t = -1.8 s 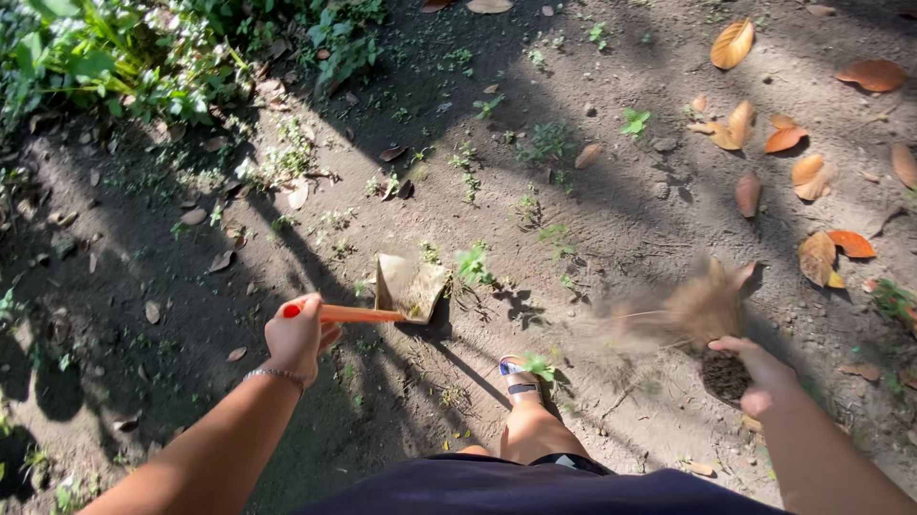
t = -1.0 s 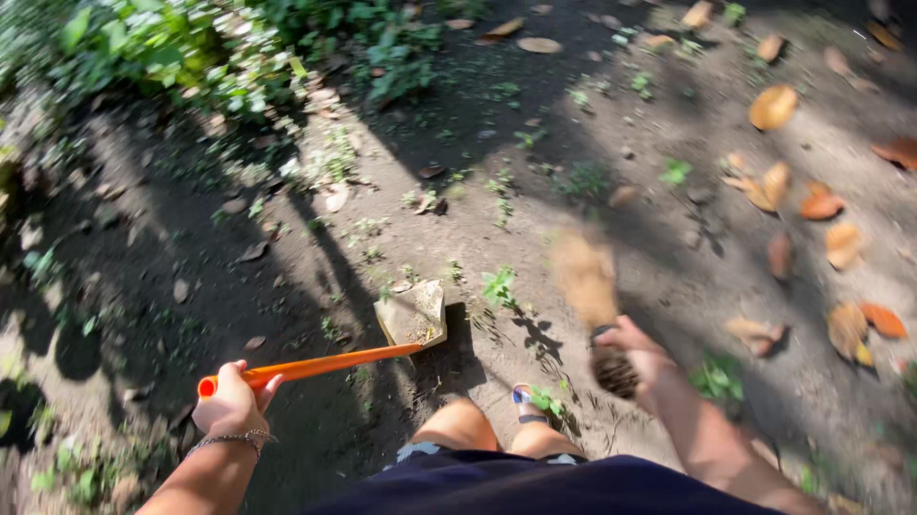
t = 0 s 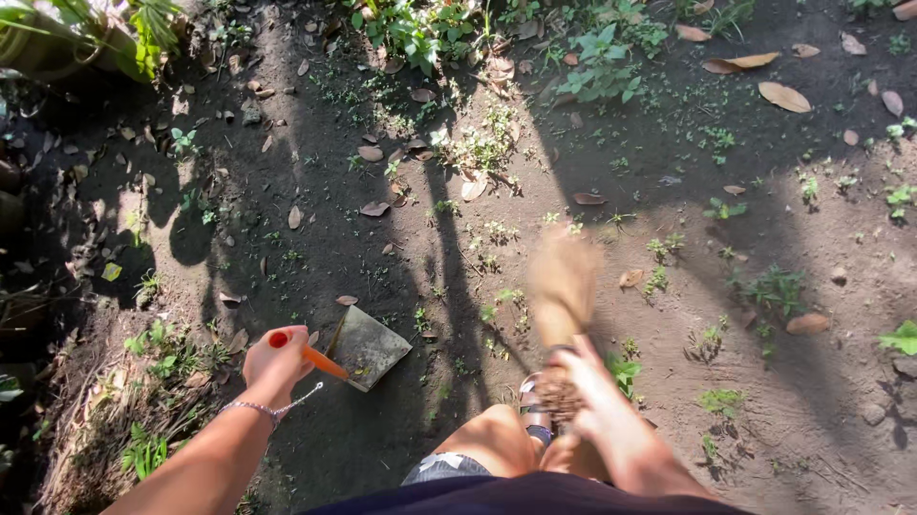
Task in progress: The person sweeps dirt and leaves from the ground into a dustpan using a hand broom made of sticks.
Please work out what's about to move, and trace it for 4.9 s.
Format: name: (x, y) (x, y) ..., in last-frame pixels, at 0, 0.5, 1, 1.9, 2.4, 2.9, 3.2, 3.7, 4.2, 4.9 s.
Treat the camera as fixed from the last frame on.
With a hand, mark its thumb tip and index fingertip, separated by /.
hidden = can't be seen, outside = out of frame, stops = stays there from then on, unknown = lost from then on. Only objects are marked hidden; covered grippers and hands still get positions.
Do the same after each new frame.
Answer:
stick hand broom: (562, 323) (640, 224) (575, 275) (584, 169) (816, 188) (695, 118) outside (911, 43) outside outside
dustpan with long orange handle: (352, 356) (351, 332) (420, 239) (462, 146) (528, 101) (557, 100) (616, 83) (659, 21) outside outside
tan oval leaf: (784, 96) (784, 96) (784, 96) (784, 96) (784, 96) (784, 96) (784, 96) (784, 96) (784, 96) outside
narrow curled orange leaf: (752, 60) (752, 60) (752, 60) (752, 60) (752, 60) (752, 60) (752, 60) (752, 60) (752, 60) (880, 5)
left hand: (301, 331)/(305, 332) (288, 309)/(289, 311) (304, 221)/(308, 221) (353, 104)/(356, 105) (444, 35)/(442, 42) outside/(481, 6) outside outside outside outside
right hand: (554, 355)/(561, 341) (668, 230)/(651, 242) (614, 283)/(598, 293) (603, 168)/(587, 182) (822, 202)/(784, 209) (747, 130)/(723, 137) outside outside/(914, 68) outside outside

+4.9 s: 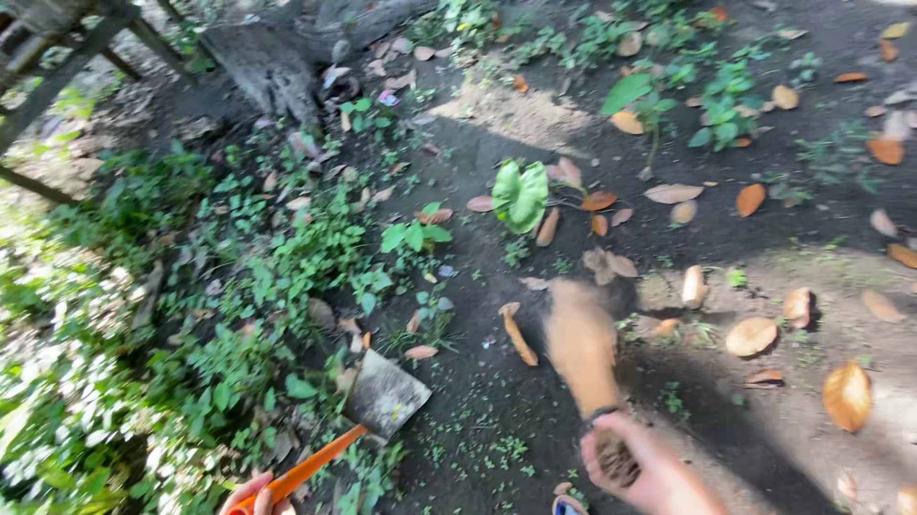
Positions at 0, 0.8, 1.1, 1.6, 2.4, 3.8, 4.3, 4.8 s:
stick hand broom: (592, 381) (635, 435) (714, 470) (543, 415) (611, 313) (608, 260) outside (602, 229)
dustpan with long orange handle: (370, 411) (379, 456) (380, 455) (386, 445) (434, 361) (535, 267) (551, 266) (540, 248)
tan oval leaf: (751, 336) (782, 336) (782, 336) (782, 336) (782, 336) (782, 336) hidden hidden
narrow curled orange leaf: (519, 336) (541, 352) (541, 352) (547, 345) (552, 294) hidden hidden hidden
left hand: (265, 469)/(266, 463) (314, 471)/(312, 468) (324, 455)/(323, 446) (305, 450)/(302, 443) (326, 391)/(324, 381) (496, 251)/(491, 249) (488, 247)/(481, 248) (496, 221)/(491, 222)
right hand: (606, 420)/(603, 426) (684, 472)/(672, 480) (765, 470)/(753, 480) (573, 451)/(567, 468) (643, 308)/(636, 313) (650, 275)/(636, 287) (900, 328)/(890, 335) (624, 227)/(620, 236)

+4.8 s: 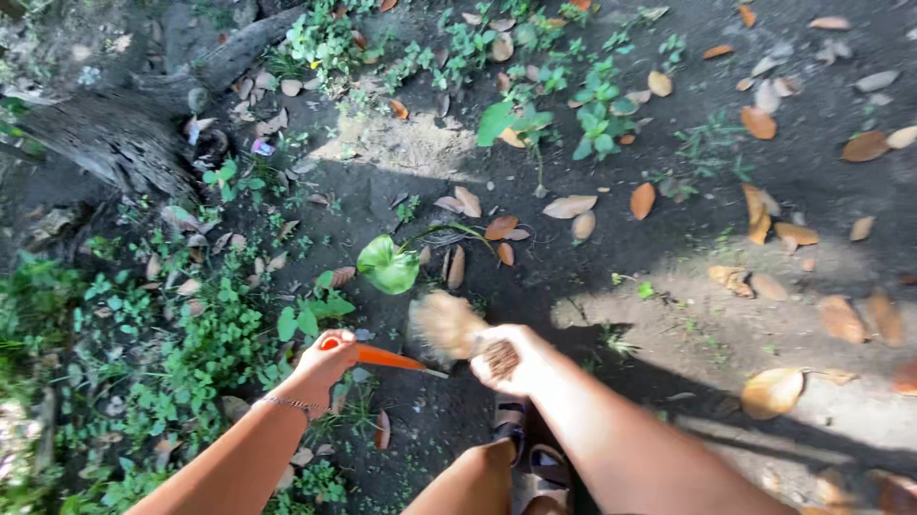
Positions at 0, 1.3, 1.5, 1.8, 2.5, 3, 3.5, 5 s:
stick hand broom: (463, 336) (556, 200) (522, 212) (732, 153) (727, 252) (740, 253) (763, 336) (877, 470)
dustpan with long orange handle: (411, 355) (458, 242) (456, 246) (443, 260) (453, 258) (452, 257) (534, 192) (662, 200)
left hand: (355, 339)/(351, 340) (474, 183)/(466, 184) (469, 184)/(459, 184) (430, 215)/(424, 214) (450, 203)/(439, 208) (442, 219)/(435, 215) (482, 192)/(479, 186) (730, 173)/(729, 186)
right hand: (485, 330)/(484, 339) (567, 222)/(564, 236) (548, 211)/(546, 220) (709, 154)/(705, 158) (794, 258)/(769, 275) (739, 252)/(732, 259) (734, 337)/(735, 343) outside

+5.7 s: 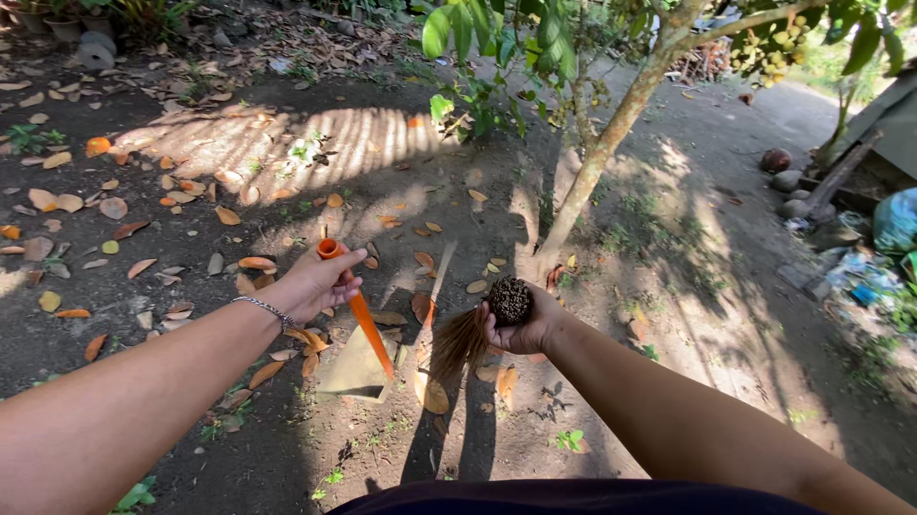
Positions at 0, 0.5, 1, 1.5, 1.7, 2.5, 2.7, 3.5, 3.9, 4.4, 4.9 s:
stick hand broom: (480, 326) (497, 334) (485, 301) (457, 319) (467, 307) (512, 331) (524, 344) (520, 397) (517, 378) (489, 379) (367, 252)
dustpan with long orange handle: (361, 355) (386, 359) (399, 328) (320, 335) (306, 327) (376, 295) (388, 289) (349, 224) (319, 209) (310, 241) (308, 247)
left hand: (360, 253)/(349, 258) (391, 270)/(380, 277) (376, 264)/(369, 272) (306, 274)/(302, 280) (305, 276)/(301, 282) (354, 254)/(349, 259) (364, 248)/(360, 252) (333, 205)/(328, 210) (287, 203)/(284, 210) (284, 262)/(286, 259) (292, 252)/(289, 255)
right hand: (507, 287)/(489, 298) (529, 297)/(512, 307) (511, 279)/(492, 292) (476, 294)/(457, 301) (493, 297)/(468, 299) (534, 319)/(518, 317) (549, 339)/(531, 338) (542, 389)/(537, 391) (528, 371)/(518, 378) (503, 367)/(492, 372) (395, 263)/(375, 271)

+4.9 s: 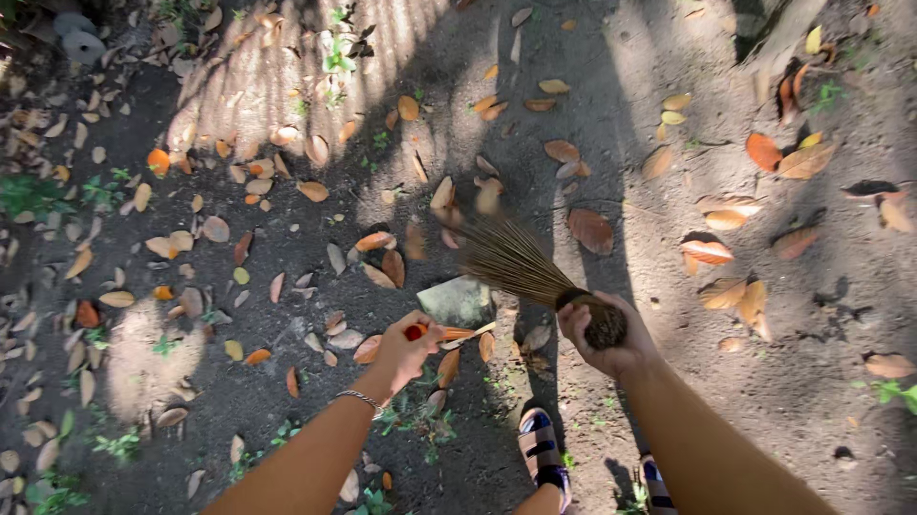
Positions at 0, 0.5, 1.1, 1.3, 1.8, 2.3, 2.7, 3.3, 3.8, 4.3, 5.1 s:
stick hand broom: (542, 280) (693, 323) (727, 294) outside (777, 285) outside (798, 226) outside (719, 128) outside outside
dustpan with long orange handle: (456, 312) (452, 305) (465, 307) (506, 277) (568, 235) (576, 223) (580, 212) (595, 200) (576, 180) (609, 139) (699, 117)
broad red-brown leaf: (590, 230) (590, 230) (590, 230) (590, 230) (590, 230) (446, 117) (439, 108) stops
bright red-orange leaf: (762, 152) (762, 152) (762, 152) (762, 152) (762, 152) (762, 152) (762, 152) (762, 152) (756, 82) (796, 57) (796, 57)
left hand: (441, 334)/(438, 339) (430, 316)/(430, 325) (454, 326)/(448, 341) (468, 299)/(464, 316) (535, 243)/(527, 261) (547, 209)/(536, 220) (550, 206)/(542, 220) (582, 169)/(572, 187) (535, 163)/(530, 177) (619, 70)/(601, 93) (767, 35)/(730, 71)
right hand: (603, 295)/(566, 305) (691, 306)/(683, 312) (796, 335)/(740, 323) outside (758, 262)/(748, 274) outside (746, 216)/(736, 228) outside (740, 130)/(724, 149) outside outside

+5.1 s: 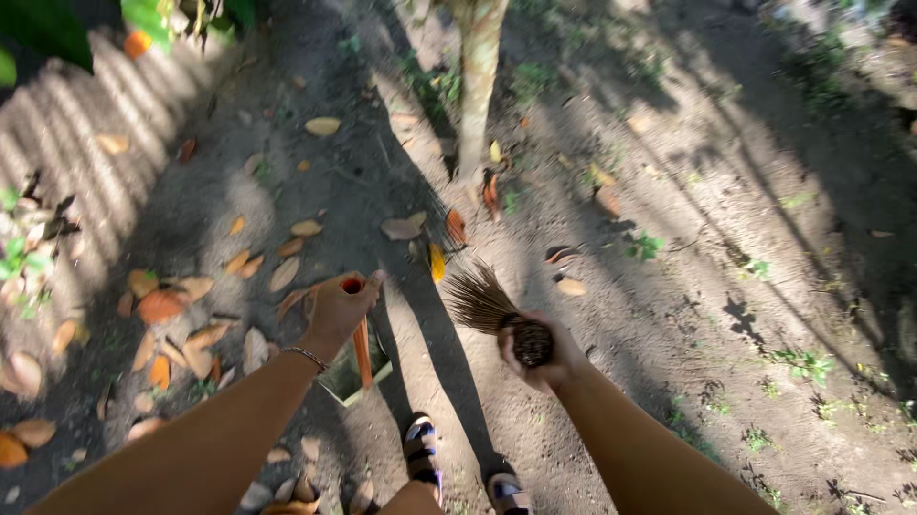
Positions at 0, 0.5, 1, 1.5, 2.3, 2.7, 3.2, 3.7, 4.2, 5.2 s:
stick hand broom: (499, 315) (789, 359) outside outside outside outside outside outside outside outside
dustpan with long orange handle: (357, 359) (613, 312) (888, 260) outside outside outside outside outside outside outside
left hand: (383, 281)/(371, 307) (644, 208)/(626, 233) outside outside outside outside outside outside outside outside
right hand: (517, 315)/(504, 327) (865, 371)/(840, 360) outside outside outside outside outside outside outside outside

